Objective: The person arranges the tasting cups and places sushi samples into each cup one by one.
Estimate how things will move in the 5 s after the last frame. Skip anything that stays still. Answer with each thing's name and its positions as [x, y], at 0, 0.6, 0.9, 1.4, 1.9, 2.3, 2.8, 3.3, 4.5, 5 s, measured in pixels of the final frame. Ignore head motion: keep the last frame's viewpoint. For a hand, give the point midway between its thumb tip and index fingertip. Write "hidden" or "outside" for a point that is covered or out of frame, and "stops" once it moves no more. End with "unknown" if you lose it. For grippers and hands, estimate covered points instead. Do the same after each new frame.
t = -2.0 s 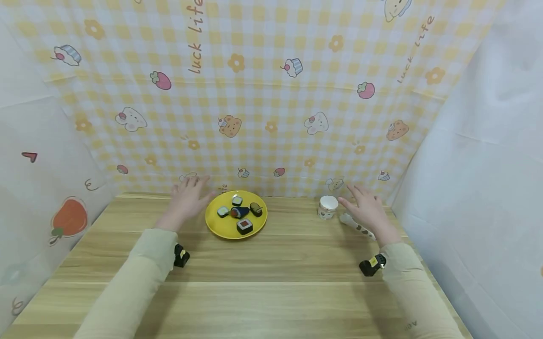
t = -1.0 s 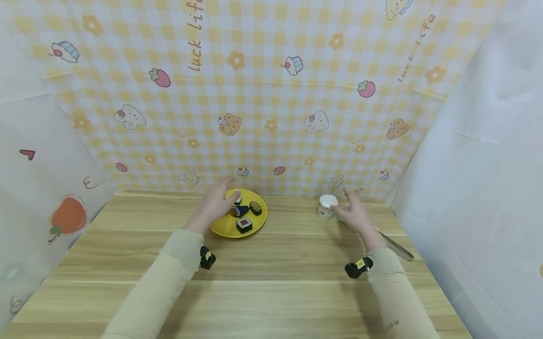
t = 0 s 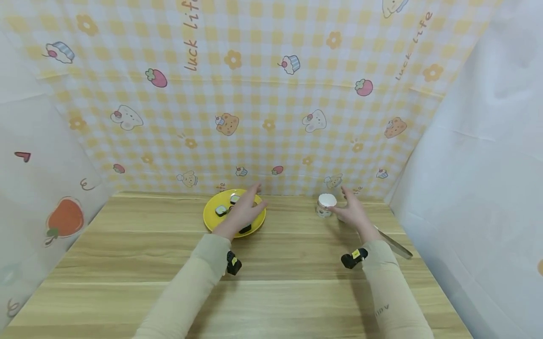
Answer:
stack of paper cups: [326, 205] [326, 205] [326, 205] [326, 205] [326, 205] [325, 205] [326, 204] [323, 203] [310, 210] [307, 213]
left hand: [261, 191] [274, 194] [279, 196] [287, 201] [293, 206] [294, 207] [297, 208] [299, 209] [300, 213] [301, 214]
right hand: [334, 197] [330, 198] [326, 197] [324, 198] [324, 198] [323, 197] [323, 197] [320, 196] [306, 204] [303, 208]

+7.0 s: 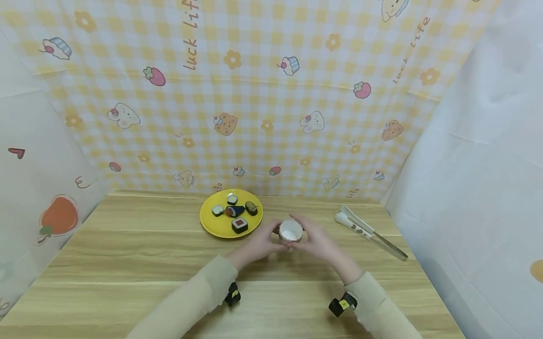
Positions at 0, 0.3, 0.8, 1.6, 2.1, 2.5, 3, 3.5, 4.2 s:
stack of paper cups: [290, 234] [288, 240] [281, 247] [267, 256] [263, 258] [261, 259] stops
left hand: [287, 238] [284, 244] [278, 250] [264, 259] [260, 260] stops
right hand: [287, 231] [284, 237] [278, 244] [264, 255] [260, 258] [258, 260] [260, 262] [263, 267] [266, 267]

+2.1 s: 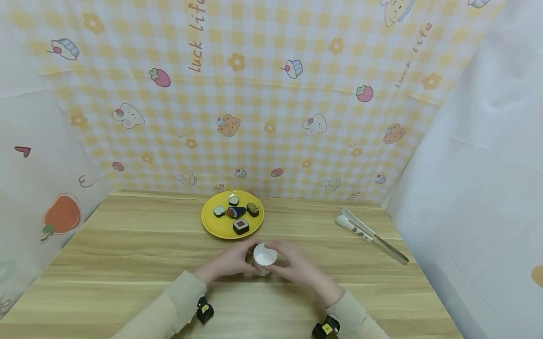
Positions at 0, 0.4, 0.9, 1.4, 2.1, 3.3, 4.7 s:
white patterned paper cup: hidden hidden hidden hidden [263, 257] [265, 251] [282, 221]
right hand: [262, 258] [260, 261] [262, 263] [265, 268] [267, 268] [269, 260] [281, 229]

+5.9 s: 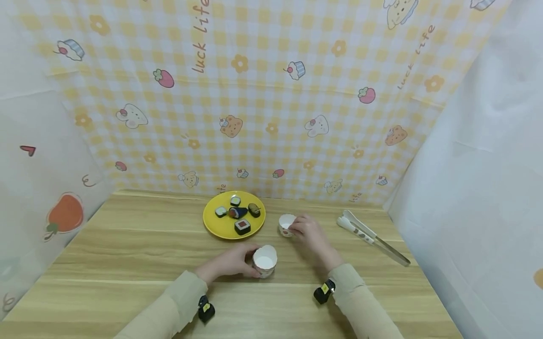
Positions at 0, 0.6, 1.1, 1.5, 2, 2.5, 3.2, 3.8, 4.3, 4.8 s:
right hand: [287, 231] [286, 232] [287, 231] [287, 231] [285, 236] [279, 242] [270, 260] [267, 269] stops

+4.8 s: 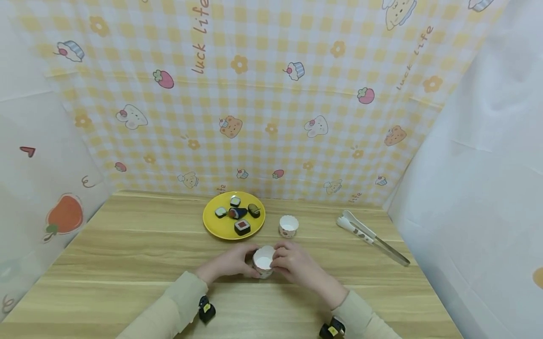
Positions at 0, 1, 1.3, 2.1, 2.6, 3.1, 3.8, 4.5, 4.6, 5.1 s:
pink paper cup: [264, 259] [266, 258] [266, 256] [271, 250] [283, 240] [295, 231] [309, 221] [314, 225] stops
right hand: [269, 270] [269, 270] [270, 268] [274, 261] [286, 250] [296, 240] [308, 230] [312, 232] stops

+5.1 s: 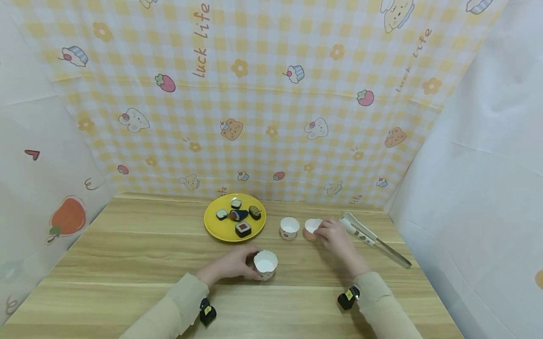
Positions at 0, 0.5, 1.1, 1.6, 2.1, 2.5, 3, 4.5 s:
right hand: [312, 237] [313, 237] [310, 235] [304, 237] [295, 241] [286, 251] [274, 265] [269, 274]

